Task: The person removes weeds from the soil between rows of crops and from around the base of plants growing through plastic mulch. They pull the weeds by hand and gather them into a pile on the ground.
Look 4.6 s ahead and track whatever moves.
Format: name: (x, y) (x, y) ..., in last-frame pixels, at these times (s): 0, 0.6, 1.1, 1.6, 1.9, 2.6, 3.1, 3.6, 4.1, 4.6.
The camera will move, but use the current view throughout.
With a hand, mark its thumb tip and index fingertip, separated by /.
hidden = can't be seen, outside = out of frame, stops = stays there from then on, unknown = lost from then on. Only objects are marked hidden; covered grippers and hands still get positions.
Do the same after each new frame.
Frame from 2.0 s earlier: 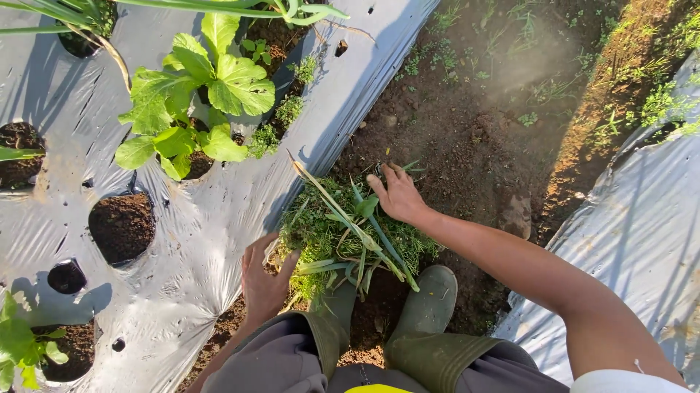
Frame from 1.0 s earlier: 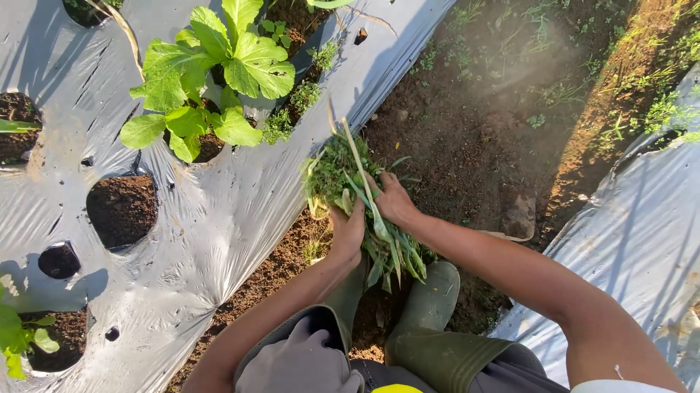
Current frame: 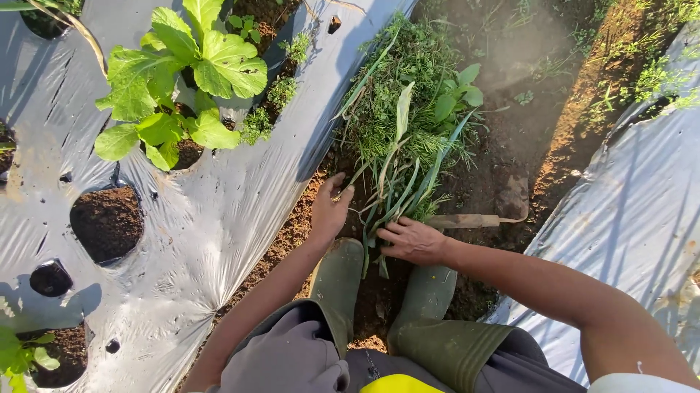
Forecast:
left hand: (352, 186)/(343, 172) (347, 193)/(339, 179) (363, 216)/(348, 184) (355, 194)/(354, 189) (354, 176)/(355, 163) (360, 205)/(352, 191) (368, 204)/(363, 193) (363, 186)/(357, 165) (309, 135)/(314, 141) (293, 128)/(294, 126)
right hand: (394, 252)/(385, 248) (409, 152)/(407, 152) (403, 202)/(392, 195) (401, 198)/(395, 186) (394, 203)/(391, 191) (417, 166)/(412, 160) (412, 197)/(402, 192) (386, 189)/(387, 186) (333, 121)/(331, 120) (291, 94)/(291, 95)

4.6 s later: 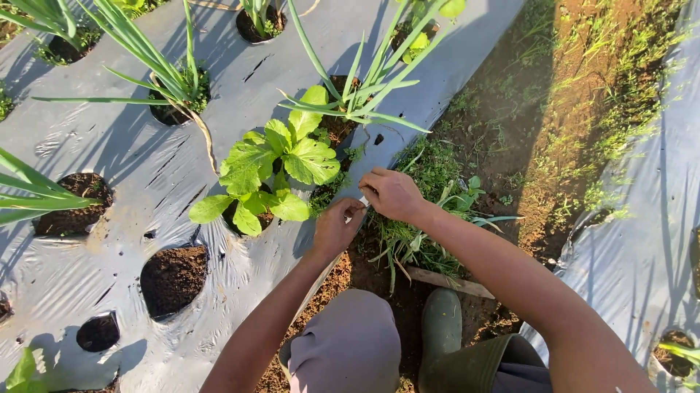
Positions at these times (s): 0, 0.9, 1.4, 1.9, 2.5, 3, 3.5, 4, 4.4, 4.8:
handful of small green weeds: (335, 183) (335, 183) (346, 178) (343, 182) (342, 176) (347, 171) (341, 174) (333, 179) (324, 196) (329, 188)
left hand: (363, 209)/(362, 208) (349, 216)/(345, 208) (338, 203)/(331, 204) (322, 199)/(319, 196) (322, 186)/(322, 174) (323, 187)/(320, 182) (320, 195)/(313, 198) (319, 188)/(314, 190) (316, 188)/(313, 191) (311, 194)/(311, 199)
right hand: (363, 185)/(362, 185) (371, 195)/(366, 189) (358, 197)/(357, 178) (346, 187)/(344, 171) (344, 178)/(350, 175) (352, 173)/(350, 160) (343, 181)/(346, 166) (334, 185)/(337, 173) (323, 201)/(320, 185) (324, 196)/(331, 180)

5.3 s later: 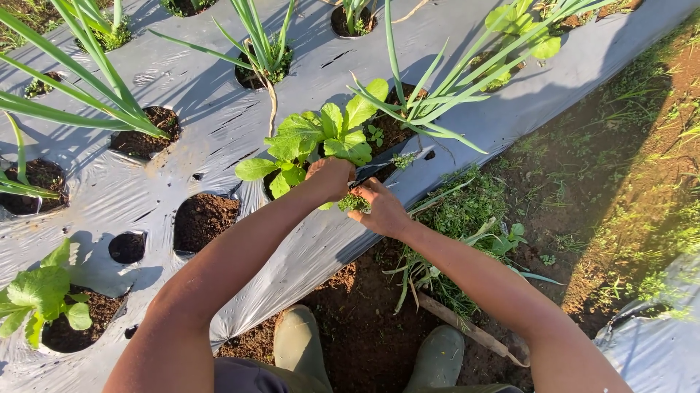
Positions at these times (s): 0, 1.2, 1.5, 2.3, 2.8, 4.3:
handful of small green weeds: (355, 202) (364, 205) (380, 192) (408, 173) (389, 144) (371, 156)
left hand: (347, 185)/(342, 190) (345, 184)/(350, 184) (345, 184)/(347, 186) (358, 176)/(362, 149) (357, 167)/(348, 157) (350, 171)/(344, 172)
right hand: (354, 207)/(353, 191) (358, 200)/(355, 199) (375, 193)/(376, 184) (401, 177)/(415, 161) (382, 143)/(393, 131) (370, 163)/(372, 138)

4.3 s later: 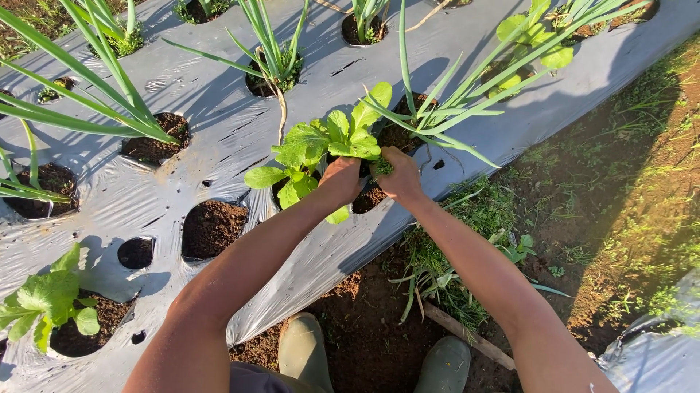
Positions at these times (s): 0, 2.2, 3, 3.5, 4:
handful of small green weeds: (382, 166) (396, 194) hidden hidden hidden
left hand: (359, 180)/(354, 181) (371, 180)/(366, 177) (415, 181)/(426, 150) (397, 185)/(417, 157) (393, 180)/(415, 157)
right hand: (381, 173)/(383, 148) (392, 200)/(396, 184) (441, 136)/(442, 130) (448, 144)/(447, 140) (437, 135)/(441, 131)

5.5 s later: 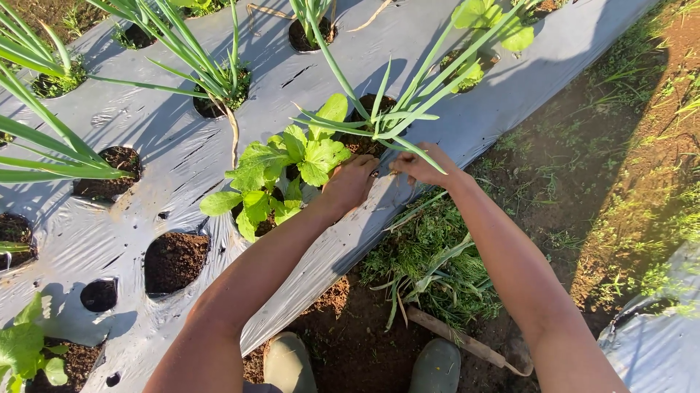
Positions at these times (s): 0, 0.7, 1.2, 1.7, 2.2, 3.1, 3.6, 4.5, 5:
long green onion leaf: hidden hidden hidden hidden hidden hidden hidden (346, 172) (351, 197)
left hand: (372, 178)/(378, 162) (365, 178)/(377, 166) (360, 182)/(376, 169) (365, 186)/(377, 166) (368, 185)/(378, 166) (362, 144)/(363, 146) (363, 132)/(366, 124) (365, 161)/(362, 157) (357, 172)/(362, 159)
right hand: (394, 166)/(395, 168) (390, 119)/(398, 118) (388, 134)/(386, 118) (394, 174)/(392, 171) (386, 214)/(388, 210) (386, 152)/(387, 150) (386, 158)/(384, 152) (369, 146)/(370, 144) (371, 153)/(371, 151)

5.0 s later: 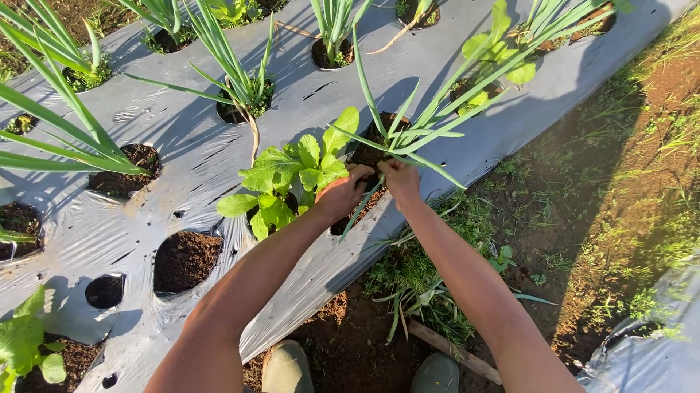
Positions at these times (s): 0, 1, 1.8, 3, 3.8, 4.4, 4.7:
long green onion leaf: (360, 209) (378, 269) stops
dried tan onion leaf: (256, 136) (256, 136) (256, 136) (227, 97) (214, 87) stops
left hand: (370, 184)/(375, 173) (373, 210)/(370, 210) (231, 187)/(233, 185) (240, 122)/(233, 120) stops
right hand: (384, 168)/(382, 166) (399, 202)/(400, 198) (289, 204)/(290, 203) (260, 118)/(261, 116) (261, 113)/(272, 113) (278, 96)/(288, 93) (274, 104)/(280, 97)

